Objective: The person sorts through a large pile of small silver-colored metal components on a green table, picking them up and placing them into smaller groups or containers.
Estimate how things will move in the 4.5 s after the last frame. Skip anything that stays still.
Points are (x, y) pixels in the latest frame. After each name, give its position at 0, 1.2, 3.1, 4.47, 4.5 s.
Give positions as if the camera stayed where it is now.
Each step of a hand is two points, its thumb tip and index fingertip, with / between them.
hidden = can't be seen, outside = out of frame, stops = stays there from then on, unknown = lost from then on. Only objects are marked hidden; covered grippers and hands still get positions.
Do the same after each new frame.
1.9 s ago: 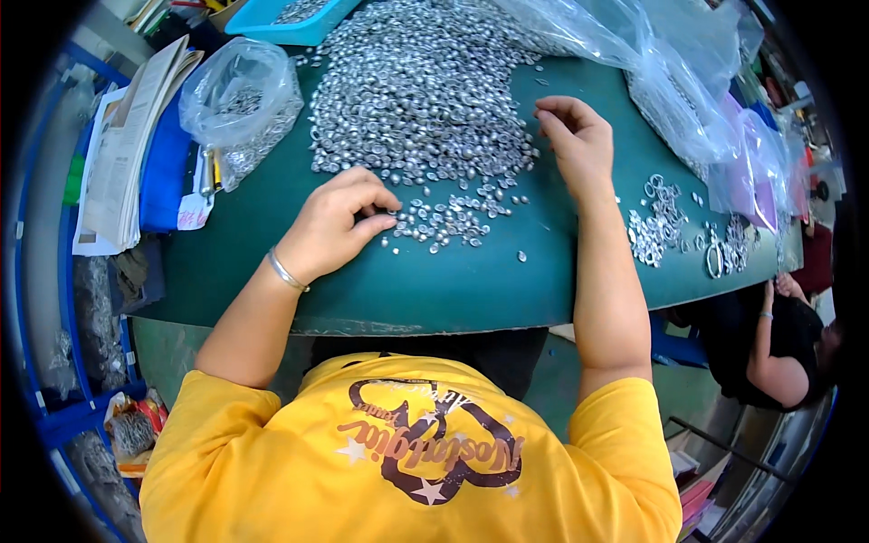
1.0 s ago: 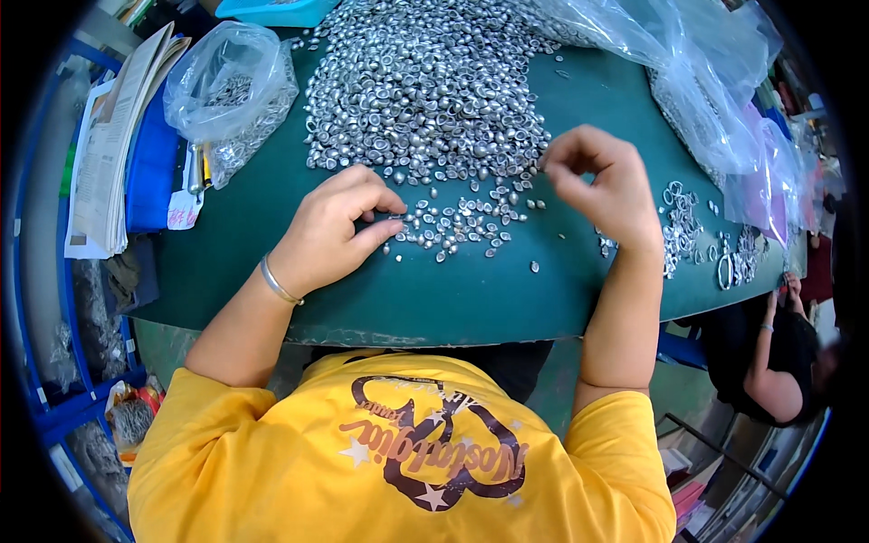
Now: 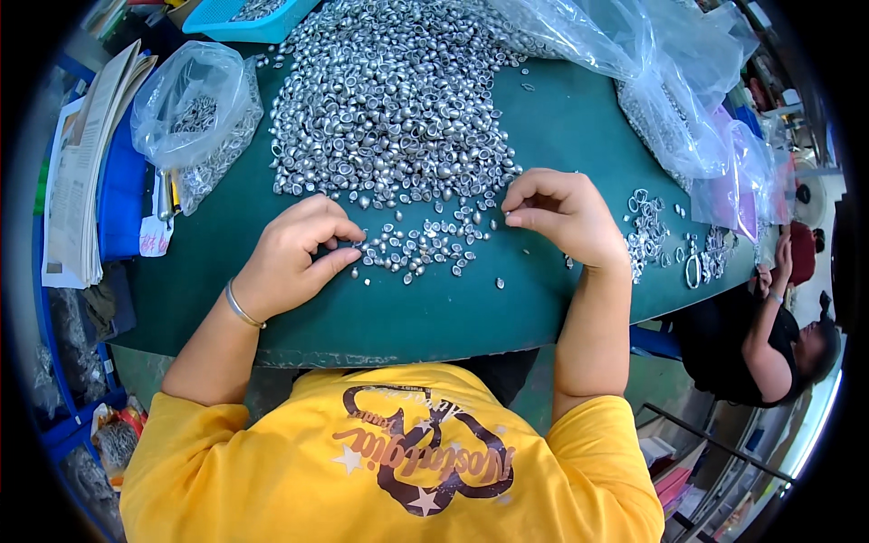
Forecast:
small oval silver cap: (500, 282) (500, 282) (466, 273) hidden hidden
small oval silver cap: (508, 214) (526, 233) hidden hidden hidden
right hand: (514, 223)/(508, 210) (522, 235)/(520, 225) (477, 263)/(479, 257) (471, 246)/(470, 238) (470, 243)/(470, 237)

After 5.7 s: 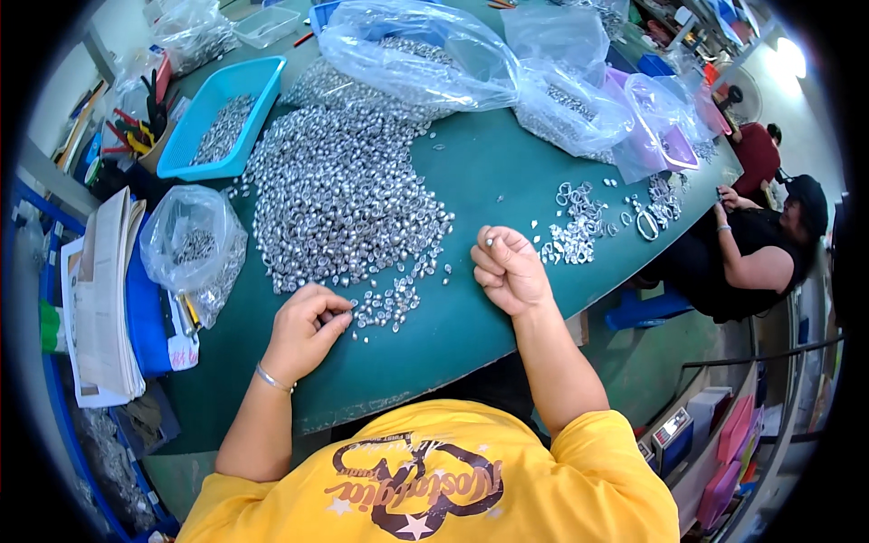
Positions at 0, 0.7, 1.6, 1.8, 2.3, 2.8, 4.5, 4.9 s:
right hand: (497, 241)/(490, 239) (462, 269)/(463, 263) (442, 277)/(442, 269) (446, 268)/(447, 266) (436, 259)/(431, 253) (431, 265)/(431, 260) (461, 242)/(462, 241) (479, 222)/(473, 222)

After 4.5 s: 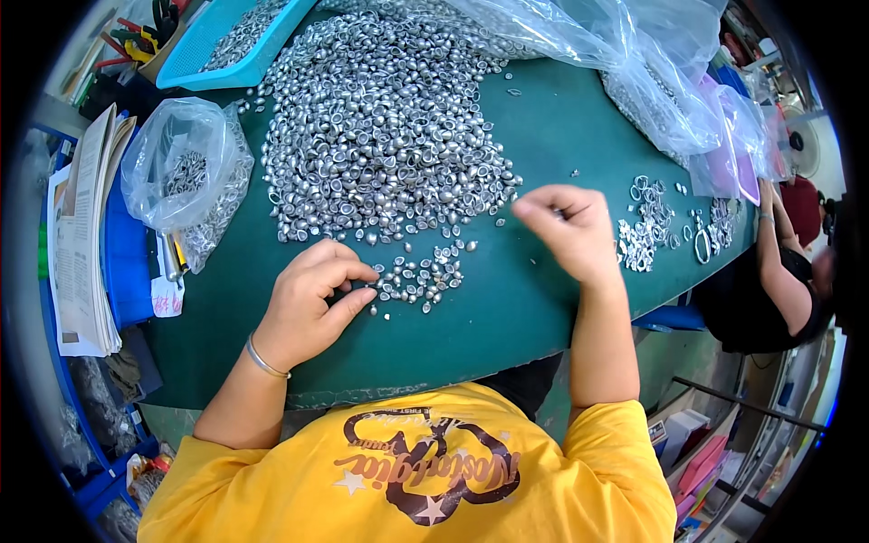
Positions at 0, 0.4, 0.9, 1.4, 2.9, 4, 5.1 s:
handful of silver metal caps: (559, 214) (574, 217) hidden hidden hidden (551, 209) (580, 198)
right hand: (523, 214)/(522, 211) (554, 198)/(546, 194) (492, 217)/(491, 208) (679, 11)/(687, 30) (515, 210)/(514, 201) (515, 201)/(514, 195) (563, 175)/(553, 175)

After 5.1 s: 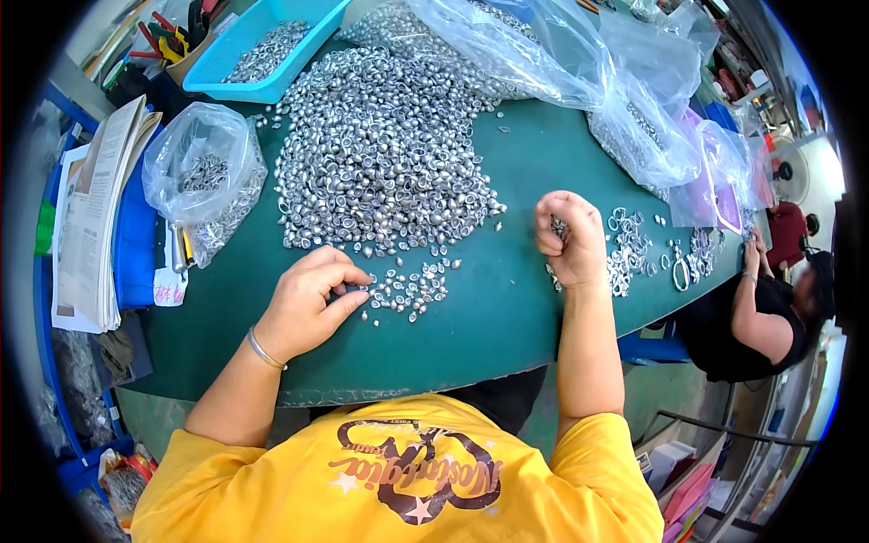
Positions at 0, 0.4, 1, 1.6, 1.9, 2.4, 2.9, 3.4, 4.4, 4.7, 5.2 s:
handful of silver metal caps: (558, 227) (559, 234) (533, 233) (510, 233) (516, 232) (526, 229) (518, 229) (509, 229) (492, 249) (487, 254) (484, 252)
left hand: (359, 296)/(363, 283) (358, 296)/(363, 285) (359, 299)/(364, 285) (358, 299)/(363, 285) (360, 298)/(364, 284) (362, 300)/(365, 287) (364, 298)/(365, 287) (365, 296)/(366, 286) (426, 257)/(432, 246) (404, 228)/(408, 224) (415, 261)/(417, 253)
right hand: (543, 206)/(534, 205) (535, 206)/(528, 208) (493, 225)/(495, 217) (486, 227)/(488, 218) (503, 213)/(501, 212) (490, 226)/(489, 218) (495, 214)/(497, 204) (477, 231)/(472, 228) (453, 259)/(451, 255) (458, 257)/(449, 252) (451, 258)/(444, 254)

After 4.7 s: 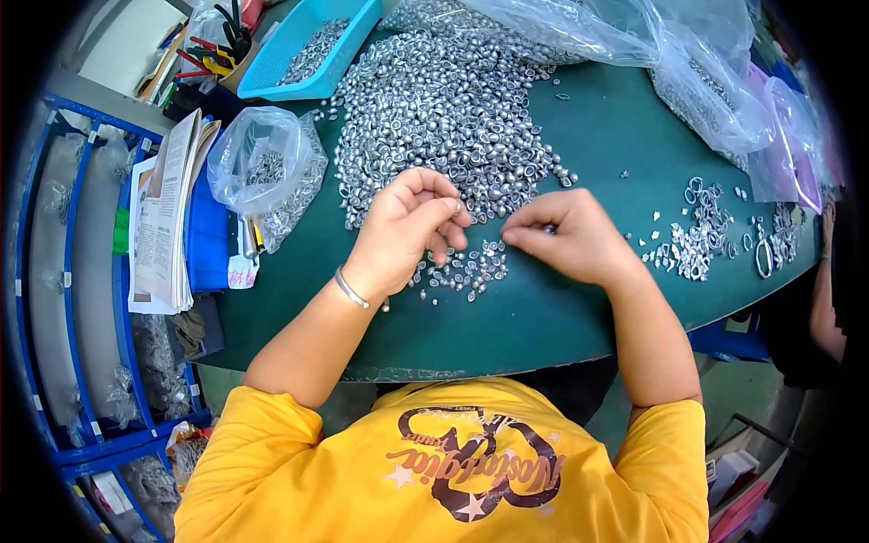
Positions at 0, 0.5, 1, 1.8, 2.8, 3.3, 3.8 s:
handful of silver metal caps: (549, 229) (545, 227) (552, 227) (580, 229) (562, 245) hidden hidden
left hand: (457, 204)/(462, 200) (475, 239)/(477, 230) (470, 259)/(473, 249) (479, 263)/(484, 256) (470, 238)/(471, 228) (474, 274)/(473, 264) (479, 257)/(471, 252)
right hand: (517, 233)/(509, 228) (510, 234)/(504, 231) (520, 237)/(514, 237) (543, 215)/(534, 217) (532, 231)/(528, 232) (498, 264)/(495, 260) (506, 270)/(504, 262)

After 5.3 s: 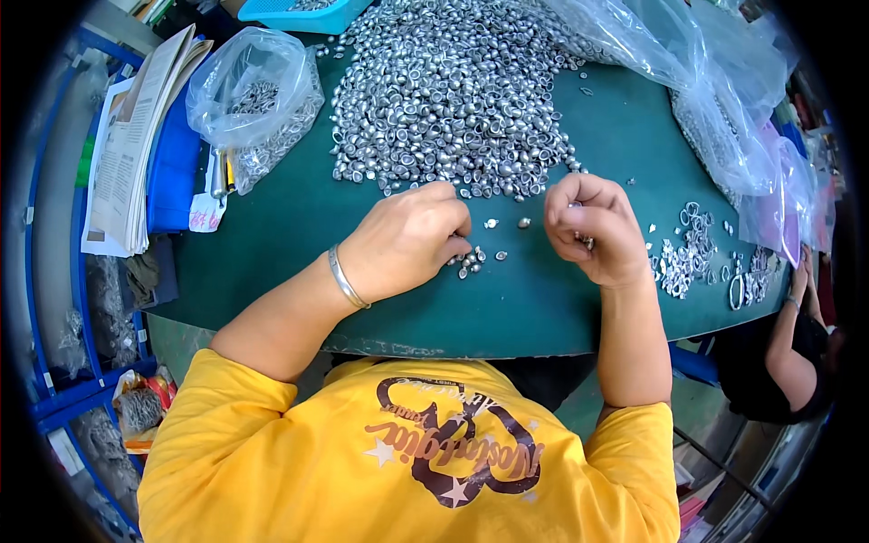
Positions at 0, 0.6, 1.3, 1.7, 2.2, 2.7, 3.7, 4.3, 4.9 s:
handful of silver metal caps: (585, 240) (553, 239) (549, 232) (546, 228) (539, 250) hidden hidden (530, 237) (515, 213)
handful of silver metal caps: hidden hidden hidden hidden hidden (397, 199) hidden hidden (373, 212)
left hand: (460, 246)/(459, 236) (461, 221)/(458, 212) (462, 191)/(470, 199) (456, 180)/(467, 184) (459, 256)/(464, 248) (439, 212)/(443, 209) (447, 246)/(448, 240) (420, 200)/(423, 194) (401, 196)/(403, 197)
right hand: (534, 224)/(530, 226) (511, 247)/(508, 242) (483, 266)/(480, 258) (515, 239)/(510, 237) (499, 255)/(500, 251) (484, 253)/(480, 250) (469, 261)/(472, 252) (483, 250)/(485, 248) (475, 231)/(471, 229)

